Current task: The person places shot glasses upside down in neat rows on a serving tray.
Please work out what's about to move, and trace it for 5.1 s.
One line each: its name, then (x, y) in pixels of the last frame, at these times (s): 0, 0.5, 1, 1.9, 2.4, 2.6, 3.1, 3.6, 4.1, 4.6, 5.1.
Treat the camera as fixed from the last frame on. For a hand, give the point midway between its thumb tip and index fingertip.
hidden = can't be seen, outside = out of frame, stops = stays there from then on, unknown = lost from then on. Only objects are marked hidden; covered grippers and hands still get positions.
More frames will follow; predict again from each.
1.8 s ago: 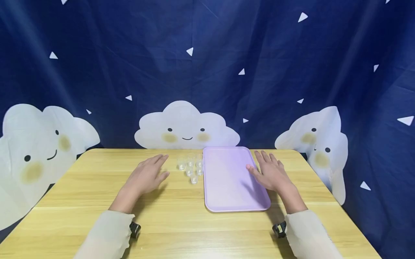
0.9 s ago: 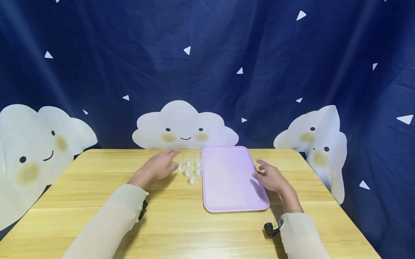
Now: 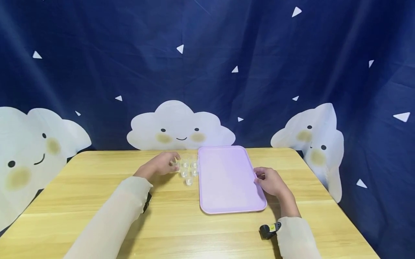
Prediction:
clear shot glass: (176, 163) (175, 163) (172, 161) (183, 144) (195, 141) (202, 142) (220, 144) (230, 150) (234, 153) (235, 155) (232, 155)
left hand: (178, 165) (176, 167) (174, 164) (185, 147) (198, 145) (204, 145) (222, 147) (231, 153) (235, 156) stops

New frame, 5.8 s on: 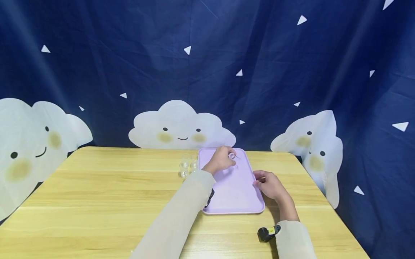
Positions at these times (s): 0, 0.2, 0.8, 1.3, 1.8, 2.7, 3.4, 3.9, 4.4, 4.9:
clear shot glass: (232, 158) (233, 158) (236, 163) (237, 164) stops
left hand: (234, 160) (235, 161) (236, 165) (237, 166) (240, 166) (240, 152) (214, 147) (191, 154) (179, 161) (179, 168)

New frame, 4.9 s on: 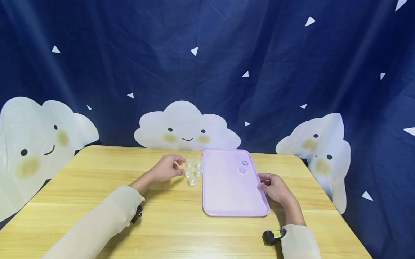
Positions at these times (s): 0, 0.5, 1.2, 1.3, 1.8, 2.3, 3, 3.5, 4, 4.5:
clear shot glass: (187, 170) (187, 170) (187, 170) (188, 170) (188, 169) (186, 163) (185, 152) (194, 147) (207, 148) (216, 149)
left hand: (183, 168) (184, 171) (187, 173) (188, 174) (187, 173) (186, 167) (185, 158) (195, 152) (210, 151) (217, 151)

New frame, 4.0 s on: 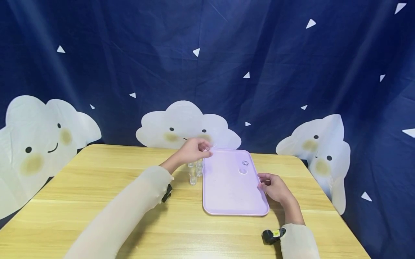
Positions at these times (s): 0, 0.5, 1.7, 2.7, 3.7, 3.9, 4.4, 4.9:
clear shot glass: (208, 147) (217, 149) (228, 157) (231, 166) stops
left hand: (211, 151) (217, 151) (231, 157) (232, 167) (232, 166) (231, 163) (227, 152) (213, 149)

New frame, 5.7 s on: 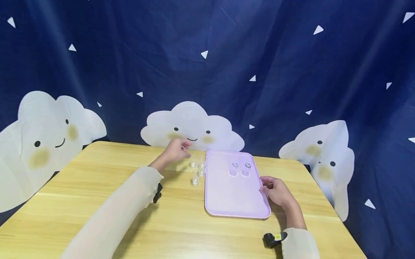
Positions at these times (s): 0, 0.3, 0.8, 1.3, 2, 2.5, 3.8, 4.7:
clear shot glass: (193, 161) (193, 161) (193, 161) (193, 161) (193, 160) (191, 157) (200, 144) (213, 148)
left hand: (190, 151) (186, 156) (188, 160) (192, 163) (193, 164) (193, 160) (202, 147) (216, 150)

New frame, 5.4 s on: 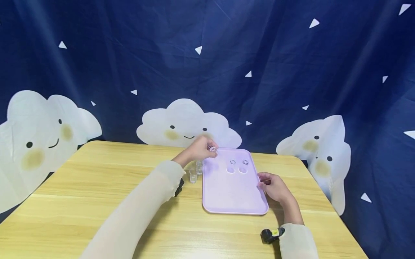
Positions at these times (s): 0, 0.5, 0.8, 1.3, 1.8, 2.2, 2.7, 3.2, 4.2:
clear shot glass: (213, 151) (215, 157) (216, 160) (218, 165) stops
left hand: (216, 153) (216, 159) (217, 162) (219, 165) (218, 164) (219, 164) (219, 164) (215, 157) (200, 160)

